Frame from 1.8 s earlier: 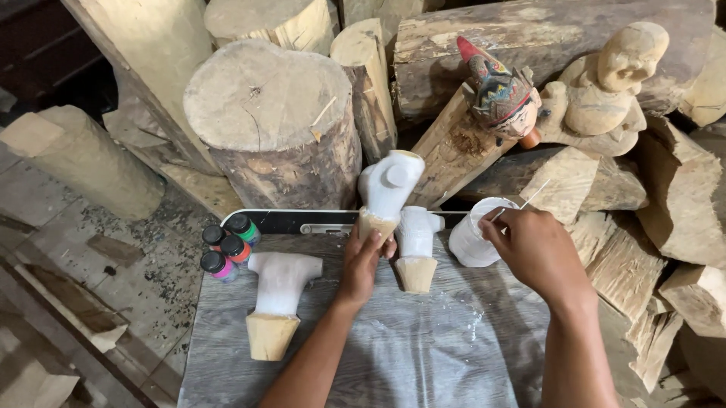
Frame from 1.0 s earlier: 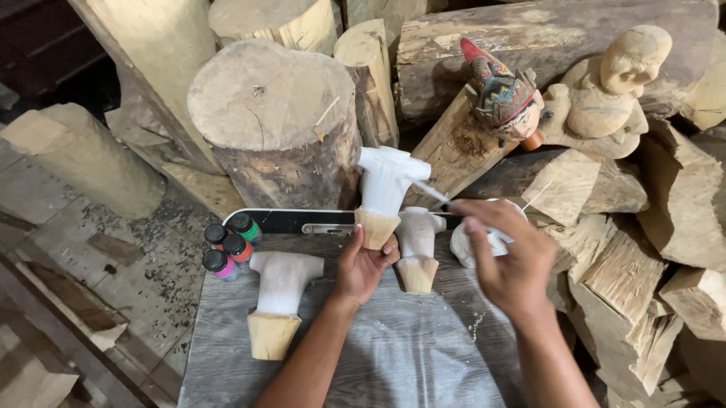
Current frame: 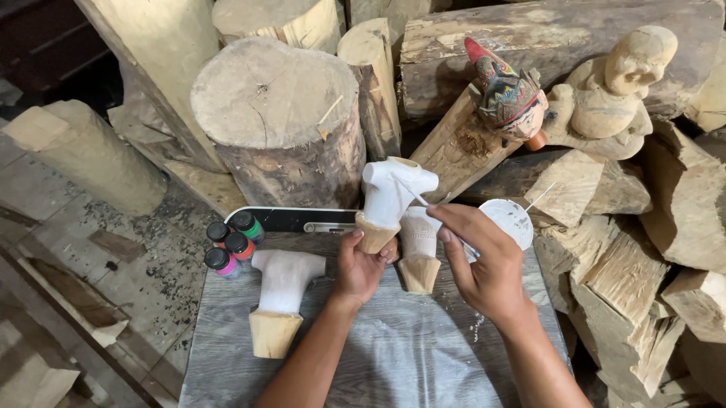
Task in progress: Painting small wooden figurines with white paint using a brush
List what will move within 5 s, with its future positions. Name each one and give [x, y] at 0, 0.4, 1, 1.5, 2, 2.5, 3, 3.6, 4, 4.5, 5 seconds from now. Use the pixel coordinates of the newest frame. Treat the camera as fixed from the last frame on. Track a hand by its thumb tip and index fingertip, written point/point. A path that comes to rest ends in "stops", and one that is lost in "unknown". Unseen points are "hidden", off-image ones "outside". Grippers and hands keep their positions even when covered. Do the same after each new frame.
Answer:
white-painted wooden torso figurine: [386, 203] [386, 202] [386, 203] [385, 204] [382, 204] [381, 203] [377, 200] stops
thin paintbrush: [438, 215] [435, 228] [431, 213] [439, 216] [459, 218] [462, 216] [434, 234] [422, 236] [424, 236] [422, 237] [429, 234]
right hand: [447, 226]/[427, 209] [443, 235]/[425, 223] [445, 230]/[425, 212] [453, 230]/[432, 214] [469, 219]/[448, 211] [470, 220]/[450, 213] [433, 236]/[421, 224] [424, 241]/[412, 234] [427, 238]/[413, 233] [426, 240]/[413, 237] [432, 235]/[416, 232]

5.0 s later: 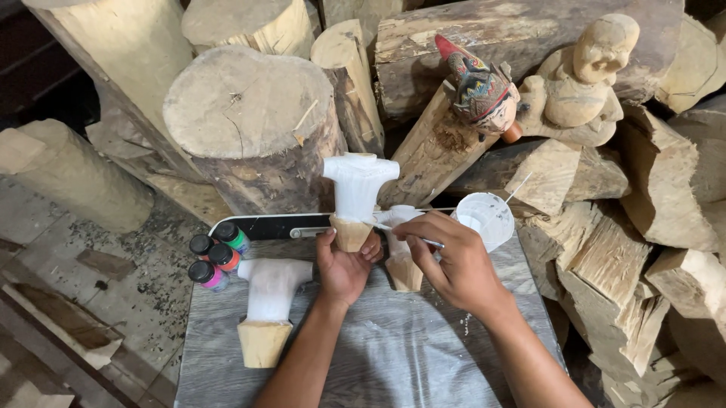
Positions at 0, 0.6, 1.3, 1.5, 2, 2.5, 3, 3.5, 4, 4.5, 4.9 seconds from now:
thin paintbrush: [406, 233] [411, 219] [407, 214] [409, 226] [397, 240] [406, 233] [401, 234] [417, 227] stops
left hand: [332, 228]/[363, 230] [333, 228]/[363, 234] [336, 227]/[364, 235] [334, 227]/[363, 235] [335, 228]/[367, 227] [334, 229]/[363, 232] [333, 230]/[363, 232] [339, 230]/[366, 233] [335, 228]/[365, 231] [333, 229]/[362, 233] [355, 234]/[369, 218]
right hand: [409, 234]/[393, 231] [416, 225]/[398, 211] [415, 225]/[398, 211] [413, 229]/[396, 221] [398, 241]/[387, 230] [410, 235]/[392, 230] [406, 234]/[390, 235] [423, 227]/[406, 227] [427, 223]/[406, 227] [428, 219]/[408, 223] [425, 225]/[408, 227]

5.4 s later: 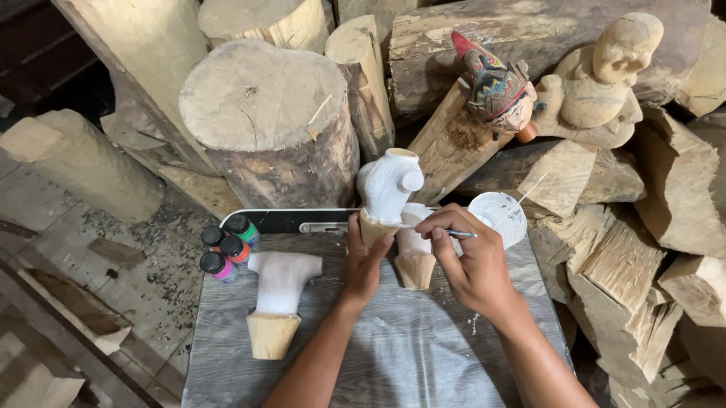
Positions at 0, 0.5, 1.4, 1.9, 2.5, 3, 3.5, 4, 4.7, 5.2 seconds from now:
white-painted wooden torso figurine: [385, 196] [379, 190] [352, 194] [361, 199] [360, 197] [368, 197] stops
thin paintbrush: [429, 230] [438, 221] [497, 215] [538, 194] [545, 188] [465, 217] [443, 216] [432, 216] stops
left hand: [391, 237]/[374, 210] [387, 234]/[361, 210] [381, 232]/[352, 213] [392, 236]/[367, 209] [390, 233]/[368, 211] [393, 233]/[368, 213] [396, 239]/[368, 210] [397, 240]/[375, 213] [396, 244]/[378, 218] [397, 240]/[389, 230]
right hand: [440, 225]/[419, 229] [452, 216]/[434, 217] [485, 221]/[503, 242] [537, 185]/[526, 187] [544, 176]/[543, 196] [477, 209]/[459, 216] [457, 208]/[441, 217] [447, 208]/[429, 213] [457, 205]/[439, 212] [452, 205]/[436, 214]

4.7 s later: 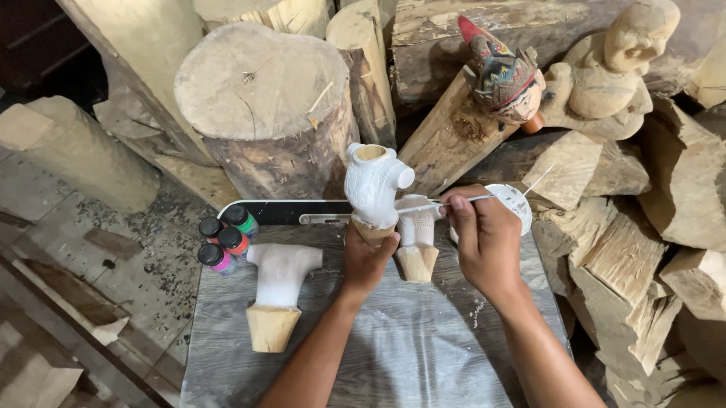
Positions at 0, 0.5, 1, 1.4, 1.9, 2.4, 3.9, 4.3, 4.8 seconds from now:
thin paintbrush: [442, 204] [438, 205] [432, 211] [434, 205] [439, 208] [447, 206] [428, 221] [425, 217] [434, 209]
left hand: [398, 236]/[380, 209] [399, 232]/[391, 222] [399, 240]/[398, 238] [401, 243]/[400, 242] [402, 239]/[387, 209] [395, 228]/[358, 196] [403, 227]/[363, 212] stops
right hand: [462, 196]/[444, 203] [457, 196]/[440, 205] [455, 199]/[436, 207] [460, 194]/[441, 204] [455, 199]/[436, 209] [468, 197]/[449, 207] [430, 213]/[427, 229] [430, 212]/[424, 221] [448, 199]/[434, 211]

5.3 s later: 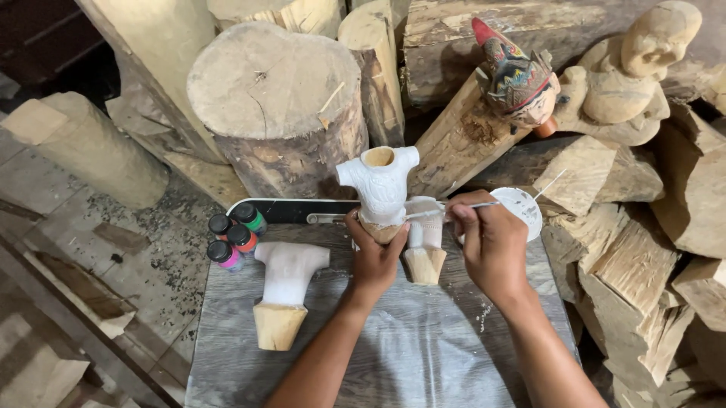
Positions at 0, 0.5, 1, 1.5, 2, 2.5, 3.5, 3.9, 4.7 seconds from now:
thin paintbrush: [447, 210] [436, 216] [446, 209] [449, 209] [443, 214] [455, 207] [556, 185] [565, 182] [454, 210]
right hand: [462, 202]/[447, 214] [449, 209]/[436, 221] [459, 201]/[443, 215] [465, 200]/[449, 213] [455, 204]/[440, 218] [467, 199]/[455, 211] [558, 169]/[572, 213] [560, 162]/[563, 184] [465, 199]/[458, 208]

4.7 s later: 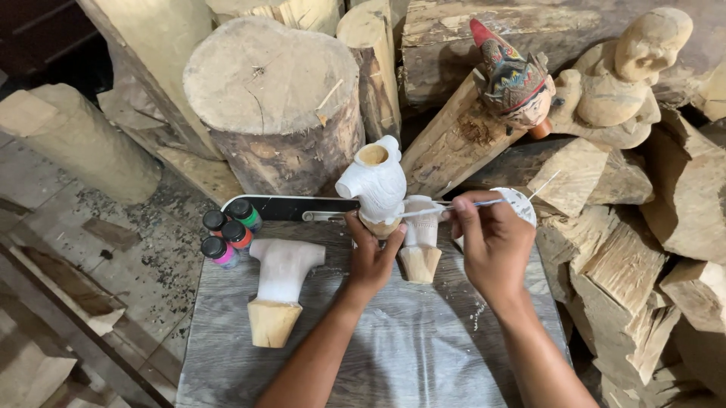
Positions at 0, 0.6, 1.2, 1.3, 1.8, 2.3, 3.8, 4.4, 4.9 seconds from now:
thin paintbrush: [451, 207] [446, 212] [442, 213] [449, 210] [445, 208] [452, 205] [552, 180] [535, 192] [453, 208]
right hand: [463, 197]/[456, 205] [450, 205]/[447, 211] [446, 206]/[443, 214] [458, 200]/[453, 209] [454, 200]/[447, 209] [463, 196]/[456, 205] [560, 173]/[550, 183] [527, 189]/[537, 201] [470, 195]/[456, 205]

